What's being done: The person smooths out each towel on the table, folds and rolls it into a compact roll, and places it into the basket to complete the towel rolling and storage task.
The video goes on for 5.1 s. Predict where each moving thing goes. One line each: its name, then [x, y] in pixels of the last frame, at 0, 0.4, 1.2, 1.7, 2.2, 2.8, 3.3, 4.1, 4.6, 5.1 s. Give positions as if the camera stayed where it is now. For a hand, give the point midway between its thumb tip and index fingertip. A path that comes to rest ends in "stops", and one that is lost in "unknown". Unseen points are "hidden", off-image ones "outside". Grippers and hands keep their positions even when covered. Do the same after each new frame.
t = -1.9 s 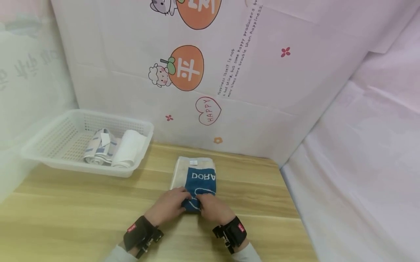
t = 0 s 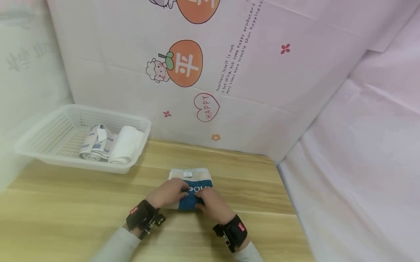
blue and cream towel: [190, 190] [190, 200] [188, 198] [183, 206] [186, 199] [186, 203] [184, 201] [117, 139] [79, 119] [82, 126]
left hand: [193, 195] [192, 205] [192, 198] [189, 201] [192, 194] [191, 204] [185, 205] [118, 141] [77, 123] [77, 131]
right hand: [198, 203] [195, 205] [191, 203] [190, 205] [190, 199] [192, 203] [188, 202] [147, 148] [122, 166] [123, 167]

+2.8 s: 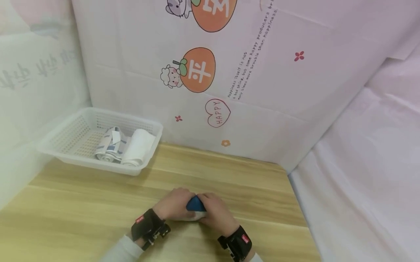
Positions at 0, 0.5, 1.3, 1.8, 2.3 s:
blue and cream towel: [194, 207] [193, 205] [130, 141] [96, 121] [98, 127]
left hand: [199, 209] [194, 210] [131, 143] [94, 125] [93, 132]
right hand: [200, 208] [197, 206] [159, 151] [134, 168] [135, 169]

